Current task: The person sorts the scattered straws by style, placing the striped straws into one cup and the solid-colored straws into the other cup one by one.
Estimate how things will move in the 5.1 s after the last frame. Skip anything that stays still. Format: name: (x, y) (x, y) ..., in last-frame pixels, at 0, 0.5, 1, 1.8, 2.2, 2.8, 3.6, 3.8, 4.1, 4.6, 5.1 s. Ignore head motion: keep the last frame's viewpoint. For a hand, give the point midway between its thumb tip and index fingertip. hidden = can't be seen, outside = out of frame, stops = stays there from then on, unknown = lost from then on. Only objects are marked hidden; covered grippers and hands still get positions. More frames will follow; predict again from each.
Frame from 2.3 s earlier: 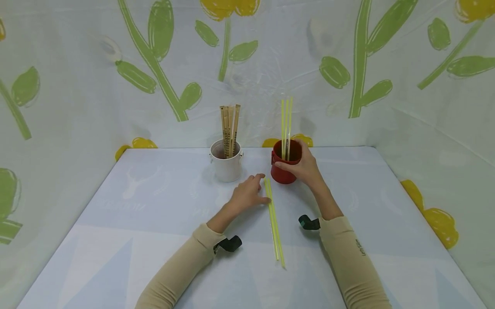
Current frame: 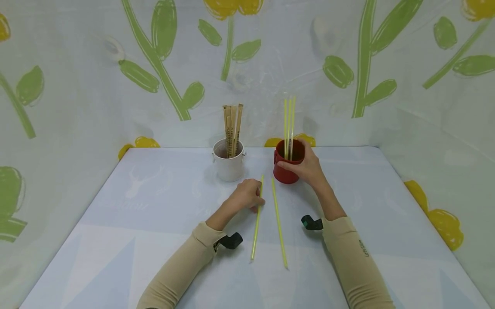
yellow-green plastic straw: (258, 219) (257, 217) (257, 215) (257, 194) (266, 177) (271, 150) (275, 115) (276, 110) (278, 110) (280, 119) (282, 129)
left hand: (261, 202) (260, 200) (262, 192) (261, 170) (267, 152) (269, 130) (274, 100) (275, 97) (278, 98) (280, 107) (280, 118)

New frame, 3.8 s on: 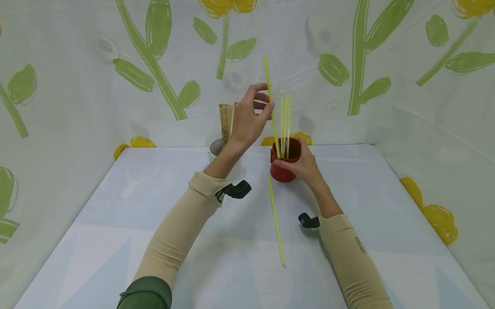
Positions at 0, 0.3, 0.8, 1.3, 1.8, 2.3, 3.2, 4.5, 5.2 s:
yellow-green plastic straw: (271, 108) (273, 108) (276, 117) (277, 127) (279, 135) stops
left hand: (270, 94) (273, 95) (275, 105) (276, 116) (278, 124) (278, 128) (275, 133) (273, 188) (276, 196)

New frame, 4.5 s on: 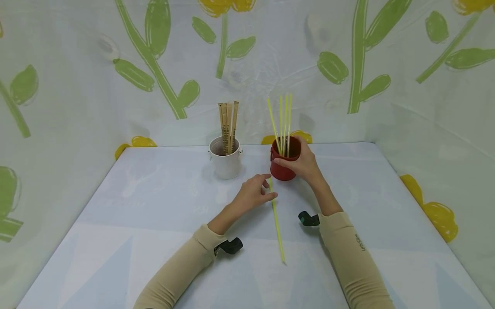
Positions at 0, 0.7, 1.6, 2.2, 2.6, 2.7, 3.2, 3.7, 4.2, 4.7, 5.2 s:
yellow-green plastic straw: (277, 220) (277, 220) (275, 220) (273, 219) (267, 218) (266, 217) (257, 212) (254, 211) (252, 198) (260, 178) (267, 146)
left hand: (273, 186) (276, 195) (273, 202) (271, 203) (268, 203) (267, 203) (260, 203) (261, 194) (257, 177) (264, 158) (268, 129)

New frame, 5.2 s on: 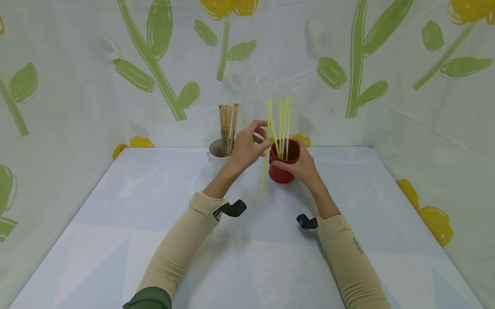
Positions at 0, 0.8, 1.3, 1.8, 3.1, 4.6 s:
yellow-green plastic straw: (267, 149) (274, 110) (278, 109) (279, 119) (281, 136) (280, 137)
left hand: (268, 131) (273, 99) (277, 98) (278, 111) (280, 131) (279, 139)

